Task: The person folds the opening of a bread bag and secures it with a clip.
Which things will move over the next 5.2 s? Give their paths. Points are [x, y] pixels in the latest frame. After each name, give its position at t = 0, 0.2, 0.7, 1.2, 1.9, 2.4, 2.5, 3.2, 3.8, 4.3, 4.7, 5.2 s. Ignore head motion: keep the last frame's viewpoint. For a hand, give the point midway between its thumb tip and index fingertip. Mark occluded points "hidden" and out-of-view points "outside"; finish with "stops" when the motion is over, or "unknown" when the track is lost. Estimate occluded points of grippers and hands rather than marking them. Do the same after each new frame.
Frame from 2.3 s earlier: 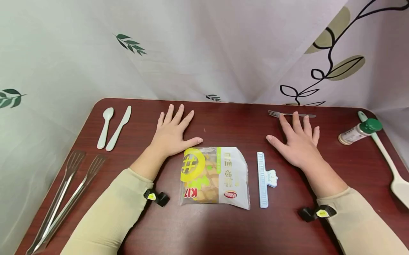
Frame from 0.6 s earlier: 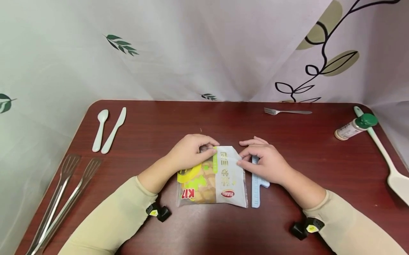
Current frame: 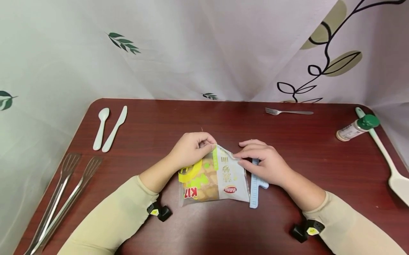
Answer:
left hand: [212, 147] [211, 145] [221, 153] [220, 152] [217, 153] [221, 155] [221, 156] [221, 154] stops
right hand: [236, 161] [235, 161] [234, 165] [235, 159] [237, 170] [236, 168] [236, 169] [238, 170] [236, 164] [251, 148] [257, 156] [260, 182]

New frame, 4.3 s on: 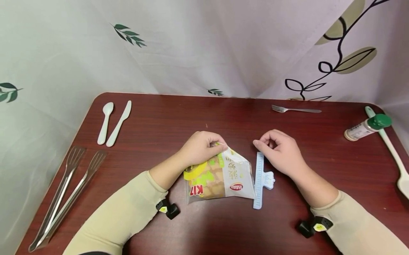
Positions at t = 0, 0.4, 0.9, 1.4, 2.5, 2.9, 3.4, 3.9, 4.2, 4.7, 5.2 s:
light blue bag clip: [261, 180] [261, 180] [258, 182] [258, 164] [261, 160] [267, 162] [266, 162] [267, 166] [265, 166] [270, 168] [264, 170]
right hand: [257, 146] [263, 155] [266, 181] [263, 157] [264, 161] [264, 157] [262, 156] [264, 160] [262, 161] [265, 161] [260, 163]

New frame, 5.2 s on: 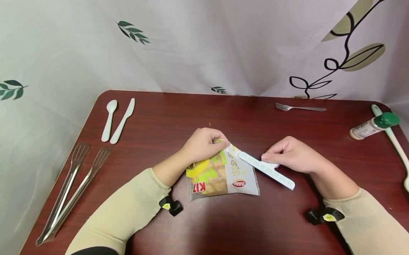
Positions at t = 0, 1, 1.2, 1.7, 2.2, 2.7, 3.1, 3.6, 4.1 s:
light blue bag clip: [267, 169] [264, 166] [264, 166] [263, 168] [263, 168] [261, 167] [261, 167] [260, 166] [256, 165]
right hand: [264, 162] [261, 162] [264, 163] [262, 165] [262, 166] [261, 163] [260, 163] [259, 162] [255, 161]

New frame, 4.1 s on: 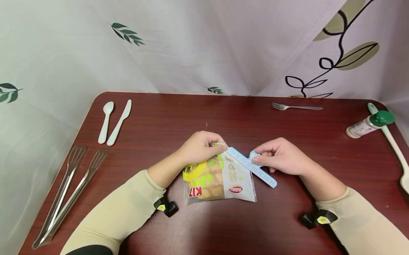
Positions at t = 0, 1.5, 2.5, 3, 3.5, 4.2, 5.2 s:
left hand: [223, 149] [223, 146] [220, 143] [221, 144] [222, 145] [224, 150] [216, 158]

